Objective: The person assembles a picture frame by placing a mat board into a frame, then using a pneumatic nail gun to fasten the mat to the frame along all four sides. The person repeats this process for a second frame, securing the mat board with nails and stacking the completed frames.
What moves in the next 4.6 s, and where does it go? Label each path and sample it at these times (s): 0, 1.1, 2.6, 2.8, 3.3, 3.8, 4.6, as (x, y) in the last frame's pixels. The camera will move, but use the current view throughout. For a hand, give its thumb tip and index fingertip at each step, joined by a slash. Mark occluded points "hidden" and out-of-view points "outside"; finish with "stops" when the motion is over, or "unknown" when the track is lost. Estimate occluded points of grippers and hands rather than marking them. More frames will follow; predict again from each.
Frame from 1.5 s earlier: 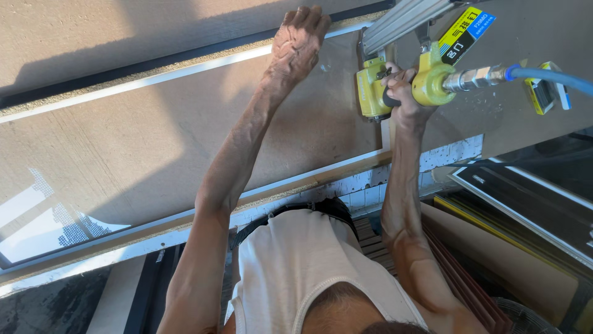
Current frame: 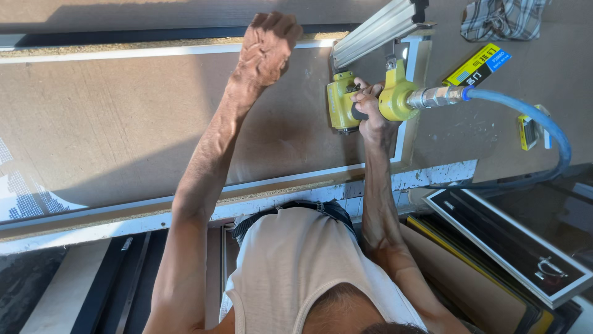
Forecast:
yellow pneumatic nail gun: (371, 88) (312, 95) (165, 105) (132, 103) (133, 103) (152, 100) (158, 108)
long particleboard strip: (204, 45) (231, 36) (217, 40) (201, 39) (208, 40) (223, 36) (223, 36)
left hand: (281, 40)/(293, 31) (220, 41)/(226, 34) (70, 43)/(78, 31) (80, 47)/(81, 27) (86, 46)/(93, 32) (52, 10)/outside outside
right hand: (365, 99)/(374, 88) (309, 106)/(315, 97) (166, 113)/(165, 111) (134, 112)/(133, 108) (139, 118)/(141, 115) (149, 111)/(157, 104) (158, 113)/(166, 101)

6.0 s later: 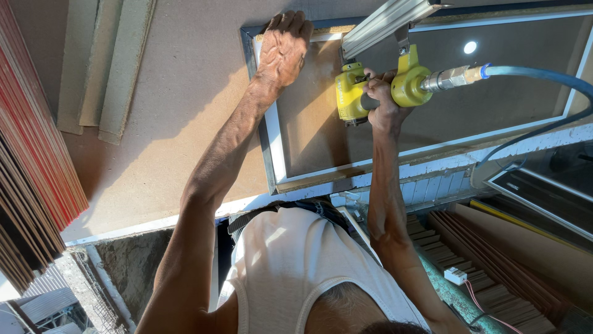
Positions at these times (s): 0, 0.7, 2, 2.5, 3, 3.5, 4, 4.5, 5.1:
yellow pneumatic nail gun: (378, 76) (332, 81) (354, 68) (353, 72) (348, 66) (342, 59) (318, 43) (315, 34) (318, 94)
short particleboard strip: (313, 35) (301, 35) (300, 24) stops
medium particleboard strip: (128, 65) (128, 65) (113, 41) (180, 65) (253, 98) (256, 99) (257, 101) (262, 97) (266, 115)
left hand: (297, 44)/(304, 25) (265, 42)/(276, 30) (117, 53)/(100, 23) (166, 75)/(163, 63) (240, 105)/(229, 91) (261, 96)/(244, 89) (259, 100)/(243, 90) (259, 102)/(244, 88) (264, 122)/(253, 111)
right hand: (375, 86)/(382, 80) (331, 89)/(339, 86) (358, 67)/(366, 54) (339, 69)/(345, 61) (336, 67)/(339, 53) (342, 63)/(346, 60) (326, 43)/(329, 41) (321, 35)/(327, 34) (326, 100)/(335, 98)

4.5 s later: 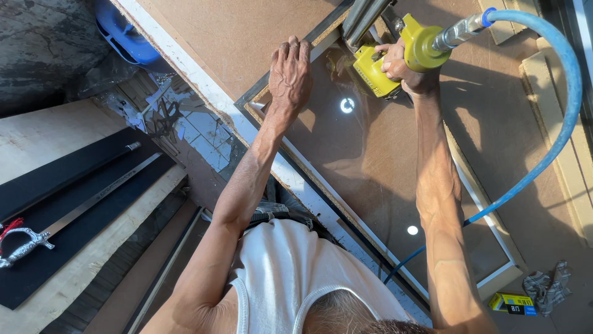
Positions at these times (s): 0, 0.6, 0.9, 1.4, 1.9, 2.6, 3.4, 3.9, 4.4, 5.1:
yellow pneumatic nail gun: (393, 51) (353, 84) (329, 93) (334, 94) (408, 183) outside outside stops
black picture frame with white border: (394, 158) (394, 158) (394, 158) (394, 158) (404, 178) (396, 183) (365, 181) (352, 221) outside outside
long particleboard strip: (465, 167) (465, 167) (465, 167) (465, 167) (478, 194) (452, 172) (432, 184) (402, 206) (408, 261) outside
short particleboard strip: (389, 39) (389, 39) (389, 39) (389, 39) (405, 76) (401, 72) (360, 62) (339, 135) hidden hidden
medium particleboard strip: (313, 48) (303, 58) (297, 58) (300, 56) (298, 42) (333, 86) (279, 62) (259, 105) hidden hidden
left hand: (298, 63)/(302, 41) (285, 77)/(288, 60) (271, 89)/(275, 73) (270, 89)/(276, 72) (259, 87)/(263, 77) (452, 173)/(470, 159) (433, 181)/(436, 174) (423, 238)/(398, 211) outside/(381, 332) outside
right hand: (391, 64)/(394, 67) (346, 105)/(352, 110) (329, 114)/(332, 115) (333, 114)/(338, 118) (400, 193)/(406, 193) outside (335, 258)/(334, 253) (316, 268)/(316, 256) outside outside

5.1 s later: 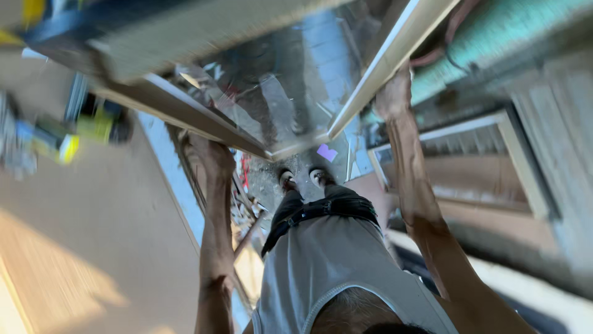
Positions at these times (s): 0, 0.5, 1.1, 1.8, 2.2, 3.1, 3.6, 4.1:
black picture frame with white border: (259, 74) (418, 190) (458, 204) (475, 186) (466, 187) (475, 183) (457, 165) hidden
long particleboard strip: (176, 111) (384, 142) hidden hidden hidden hidden hidden hidden
left hand: (199, 124)/(214, 124) (370, 119)/(382, 124) (442, 139)/(436, 144) (480, 170)/(485, 160) (478, 172)/(478, 163) (487, 173)/(518, 163) (463, 141)/(481, 111) (203, 131)/(166, 116)
right hand: (404, 52)/(382, 57) (472, 239)/(465, 229) (508, 261)/(493, 251) (469, 183)/(510, 182) (487, 177)/(492, 180) (480, 166)/(519, 166) (481, 153)/(517, 149) (222, 100)/(215, 65)

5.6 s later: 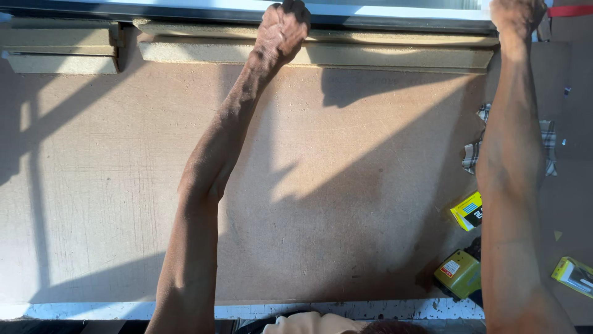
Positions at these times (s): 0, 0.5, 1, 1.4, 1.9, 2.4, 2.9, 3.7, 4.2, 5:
yellow pneumatic nail gun: (463, 272) (463, 272) (463, 272) (463, 272) (463, 272) (463, 272) (463, 272) (463, 272) (491, 268) (444, 279)
black picture frame with white border: (296, 7) (252, 56) (256, 56) (188, 59) (215, 217) (213, 261) (232, 258) (243, 251) (243, 242) (243, 242)
long particleboard strip: (315, 54) (315, 54) (315, 54) (315, 54) hidden hidden hidden hidden hidden (271, 117)
left hand: (300, 23)/(296, 22) (276, 113)/(278, 99) unknown
right hand: (500, 0)/outside (471, 92)/(463, 94) (472, 98)/(466, 99) (473, 106)/(474, 100) (437, 190)/(443, 188) (294, 264)/(302, 232) (286, 274)/(294, 242) (446, 285)/(451, 281) (504, 276)/(492, 273) (442, 300)/(456, 290)

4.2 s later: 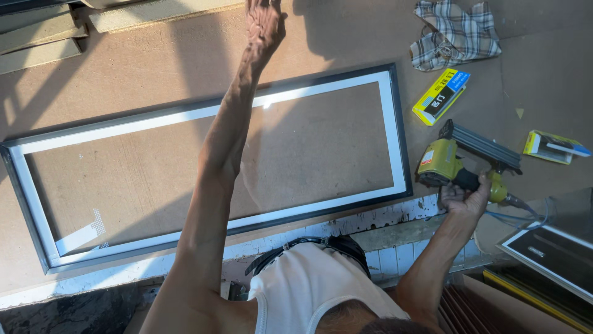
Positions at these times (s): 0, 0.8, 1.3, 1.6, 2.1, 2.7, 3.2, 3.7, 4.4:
yellow pneumatic nail gun: (468, 165) (404, 157) (427, 164) (436, 163) (435, 166) (429, 146) (413, 128) (408, 124) (416, 129)
long particleboard strip: hidden (232, 73) (238, 105) (245, 112) (245, 108) (240, 112) stops
right hand: (483, 172)/(473, 173) (413, 184)/(423, 172) (429, 181)/(441, 176) (437, 182)/(449, 175) (438, 182)/(448, 177) (426, 159)/(436, 154) (409, 137)/(419, 135) (407, 137)/(417, 129) (415, 145)/(423, 139)

